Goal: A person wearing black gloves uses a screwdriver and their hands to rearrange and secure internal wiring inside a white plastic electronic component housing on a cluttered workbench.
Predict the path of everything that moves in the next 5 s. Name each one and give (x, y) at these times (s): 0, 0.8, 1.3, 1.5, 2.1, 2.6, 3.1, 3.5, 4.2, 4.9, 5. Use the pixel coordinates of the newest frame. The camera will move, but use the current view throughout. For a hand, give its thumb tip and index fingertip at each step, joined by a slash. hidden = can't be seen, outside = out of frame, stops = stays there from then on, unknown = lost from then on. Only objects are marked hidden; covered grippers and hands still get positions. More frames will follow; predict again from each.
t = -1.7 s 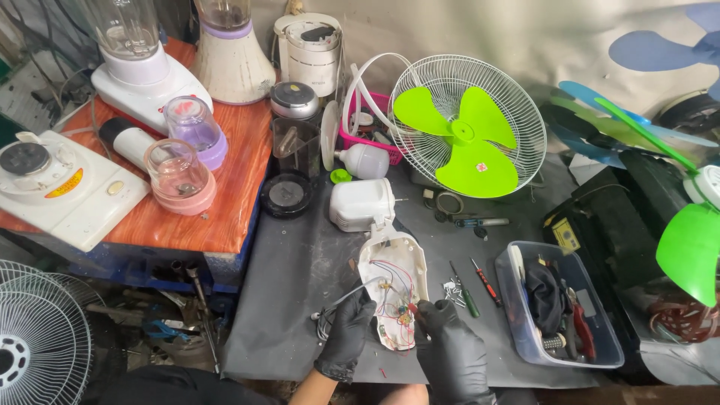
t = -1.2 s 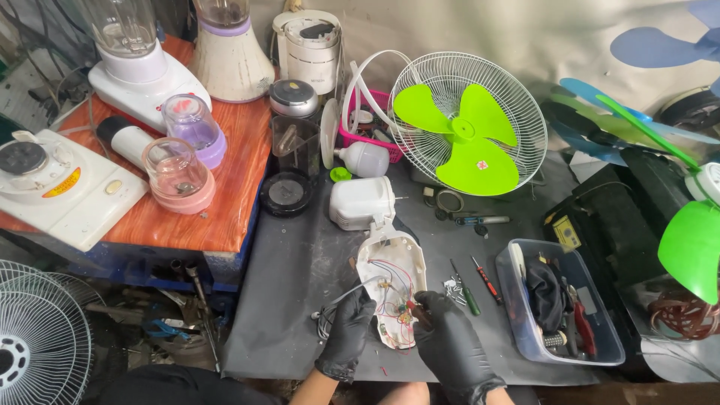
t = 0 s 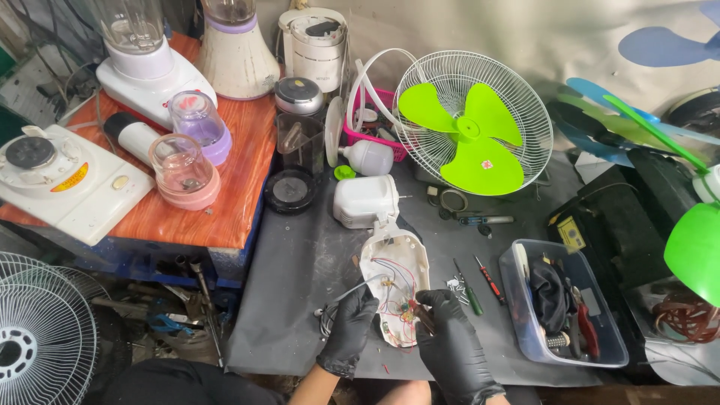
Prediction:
right hand: (421, 312)/(417, 305) (416, 313)/(426, 326) (425, 325)/(417, 309) (417, 321)/(417, 314) (420, 313)/(424, 321) (416, 316)/(422, 322) (422, 321)/(419, 311) (418, 319)/(421, 324) (423, 321)/(425, 316) (417, 331)/(413, 325) (415, 329)/(412, 323)

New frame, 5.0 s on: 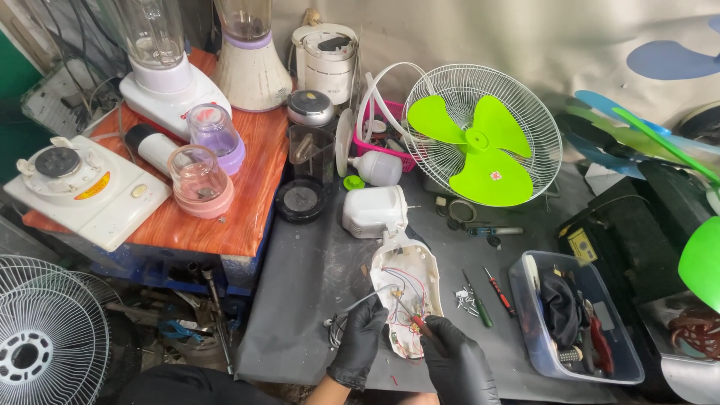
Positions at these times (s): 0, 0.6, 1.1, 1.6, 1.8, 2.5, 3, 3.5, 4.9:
right hand: (424, 337)/(421, 332) (410, 336)/(417, 316) (411, 333)/(409, 325) (423, 326)/(420, 327) (430, 331)/(421, 325) (414, 355)/(414, 320) (427, 351)/(418, 343) (429, 348)/(420, 336) (423, 345)/(416, 323)

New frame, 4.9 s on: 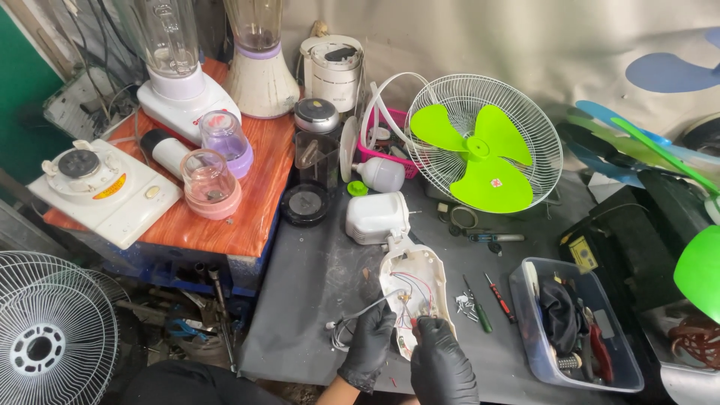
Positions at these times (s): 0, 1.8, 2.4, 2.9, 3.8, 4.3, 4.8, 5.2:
right hand: (423, 348)/(416, 326) (420, 344)/(419, 324) (415, 340)/(416, 325) (413, 335)/(415, 340) (419, 334)/(421, 338) (424, 342)/(420, 334) (425, 352)/(413, 327) (427, 345)/(417, 329)

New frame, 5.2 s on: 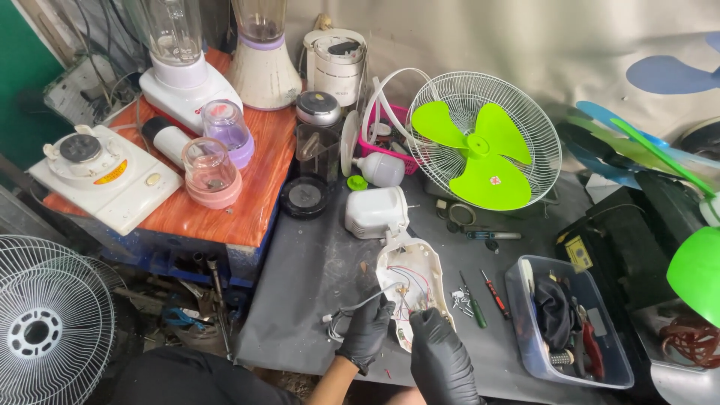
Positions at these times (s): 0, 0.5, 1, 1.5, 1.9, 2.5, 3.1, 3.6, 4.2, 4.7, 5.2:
left hand: (391, 304)/(396, 286) (389, 304)/(397, 287) (381, 308)/(391, 299) (382, 307)/(392, 286) (385, 304)/(376, 267) (380, 308)/(394, 286) (385, 306)/(388, 275) (384, 302)/(378, 270) (378, 309)/(393, 291) (385, 303)/(383, 276) (386, 303)/(386, 275)
right hand: (423, 335)/(414, 319) (420, 322)/(421, 318) (419, 335)/(411, 317) (413, 322)/(414, 325) (420, 337)/(412, 323) (425, 342)/(404, 319) (417, 331)/(417, 298) (418, 343)/(411, 307) (419, 320)/(413, 309) (411, 321)/(416, 314) (407, 331)/(408, 321)

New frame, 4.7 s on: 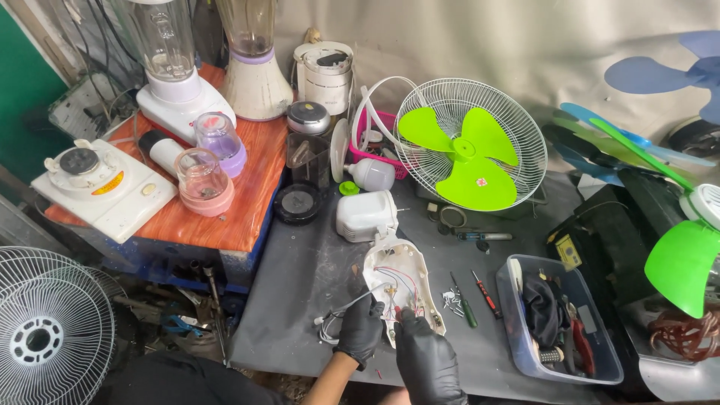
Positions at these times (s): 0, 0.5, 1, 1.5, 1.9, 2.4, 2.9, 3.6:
left hand: (378, 305)/(374, 278) (378, 305)/(378, 277) (377, 304)/(385, 292) (374, 308)/(380, 293) (374, 304)/(362, 282) (374, 306)/(371, 290) (372, 309)/(380, 296) (378, 307)/(382, 291)
right hand: (400, 321)/(406, 314) (396, 330)/(397, 320) (405, 319)/(400, 313) (405, 325)/(401, 319) (399, 334)/(402, 314) (398, 334)/(401, 319) (403, 325)/(404, 331) (394, 332)/(398, 311)

